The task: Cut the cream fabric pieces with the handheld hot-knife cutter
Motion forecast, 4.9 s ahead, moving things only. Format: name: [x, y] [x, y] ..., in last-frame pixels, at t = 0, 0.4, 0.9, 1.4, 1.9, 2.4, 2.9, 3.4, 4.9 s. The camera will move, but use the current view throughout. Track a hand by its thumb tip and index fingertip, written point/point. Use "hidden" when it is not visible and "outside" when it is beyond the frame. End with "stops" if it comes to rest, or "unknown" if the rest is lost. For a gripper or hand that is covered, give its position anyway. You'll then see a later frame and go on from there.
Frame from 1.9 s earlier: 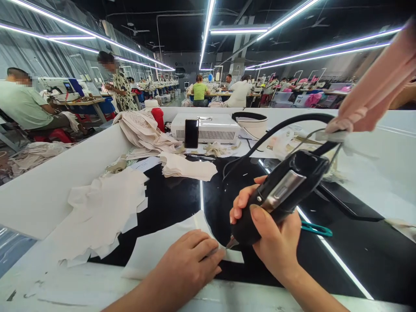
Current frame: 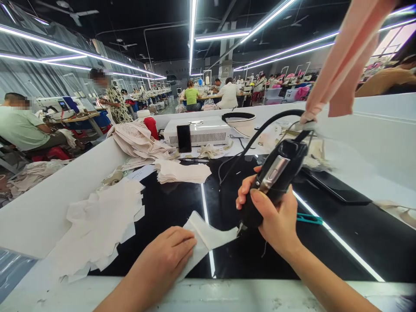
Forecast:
black handheld hot-knife cutter: [273, 180] [258, 178] [236, 173] [225, 177] [230, 175] [229, 176] [230, 176] [230, 181] hidden
cream fabric piece: [198, 240] [204, 260] [195, 259] [194, 264] [193, 264] [192, 265] [192, 266] [193, 266] [201, 233]
left hand: [191, 247]/[200, 246] [201, 247]/[207, 250] [204, 249]/[205, 232] [204, 248]/[205, 229] [203, 248]/[200, 236] [202, 248]/[200, 236] [202, 247]/[201, 235] [203, 248]/[202, 236] [199, 251]/[201, 245]
right hand: [246, 187]/[255, 173] [232, 185]/[244, 177] [214, 182]/[224, 175] [205, 185]/[215, 180] [208, 183]/[218, 179] [207, 183]/[218, 180] [208, 182]/[219, 177] [208, 187]/[218, 182] unknown

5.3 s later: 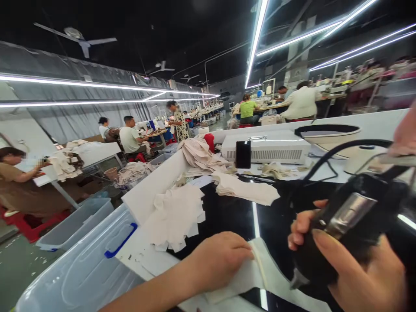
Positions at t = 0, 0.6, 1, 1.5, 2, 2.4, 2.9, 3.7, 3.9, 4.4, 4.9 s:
black handheld hot-knife cutter: [341, 227] [369, 238] [392, 244] [383, 235] [299, 192] [296, 193] [308, 201] [324, 206] [319, 206] [316, 207] [326, 214]
cream fabric piece: [260, 273] [257, 281] [254, 282] [254, 284] [255, 282] [255, 283] [256, 282] [263, 284] stops
left hand: [242, 260]/[257, 263] [255, 251]/[269, 256] [251, 253]/[264, 257] [253, 256]/[265, 260] [251, 256]/[265, 261] [251, 256]/[266, 259] [253, 255]/[265, 259] [260, 269]/[268, 276] [258, 268]/[270, 276] stops
right hand: [304, 223]/[315, 209] [323, 235]/[328, 219] [337, 246]/[339, 224] [330, 232]/[336, 214] [272, 195]/[286, 194] [271, 197]/[283, 196] [276, 202]/[289, 200] [287, 205]/[299, 202] [284, 207]/[295, 204] [282, 210]/[292, 207] [288, 215]/[303, 207]

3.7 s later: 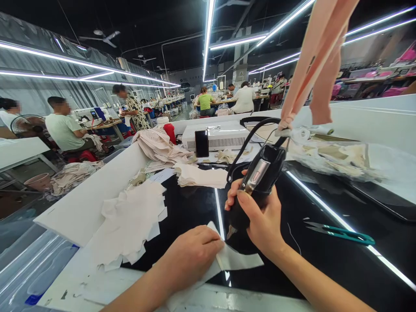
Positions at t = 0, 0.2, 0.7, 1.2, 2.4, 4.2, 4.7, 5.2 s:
black handheld hot-knife cutter: [257, 185] [254, 186] [252, 187] [259, 192] [289, 198] hidden [311, 164] [311, 164]
cream fabric piece: [220, 260] [219, 260] [219, 261] [219, 261] [199, 244] [235, 243] [210, 201] [205, 176]
left hand: [217, 248]/[223, 251] [215, 248]/[224, 250] [214, 249]/[224, 252] [213, 248]/[224, 252] [228, 262]/[240, 264] [228, 237]/[223, 243] [199, 167]/[201, 166] [193, 166]/[190, 163]
right hand: [233, 188]/[241, 183] [231, 191]/[239, 185] [229, 194]/[237, 189] [234, 197]/[244, 188] [254, 203]/[266, 192] unknown

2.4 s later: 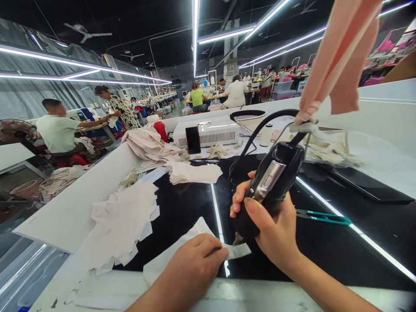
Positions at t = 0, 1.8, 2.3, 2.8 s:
black handheld hot-knife cutter: [270, 189] hidden [287, 154] [287, 154]
cream fabric piece: [192, 240] [228, 236] [203, 197] [198, 173]
left hand: [219, 255]/[231, 255] [221, 231]/[217, 237] [190, 164]/[192, 163] [185, 163]/[182, 160]

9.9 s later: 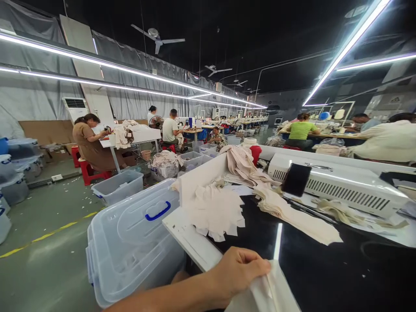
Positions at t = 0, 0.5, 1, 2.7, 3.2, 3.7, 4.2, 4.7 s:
cream fabric piece: [266, 293] [292, 265] [279, 264] [292, 273] [298, 278] [283, 268] [278, 262] [279, 261]
left hand: [271, 267]/[260, 280] [300, 283]/[284, 273] [304, 310]/[293, 287] [298, 308]/[294, 288] [301, 311]/[300, 294] [293, 297]/[300, 288] outside outside

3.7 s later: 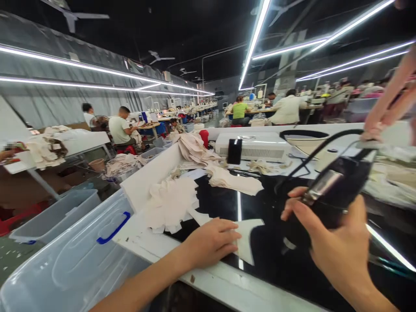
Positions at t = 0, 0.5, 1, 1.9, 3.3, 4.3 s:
black handheld hot-knife cutter: [328, 196] [317, 216] [309, 213] [301, 214] [306, 214] [305, 209]
left hand: [239, 250]/[243, 241] [250, 266]/[245, 265] [250, 257]/[248, 264] [243, 252]/[244, 255] [246, 265]/[250, 262] [250, 266]/[251, 263]
right hand: [287, 199]/[312, 196] [284, 216]/[296, 213] [273, 213]/[288, 211] [266, 217]/[281, 215] [270, 216]/[285, 216] [272, 210]/[291, 194]

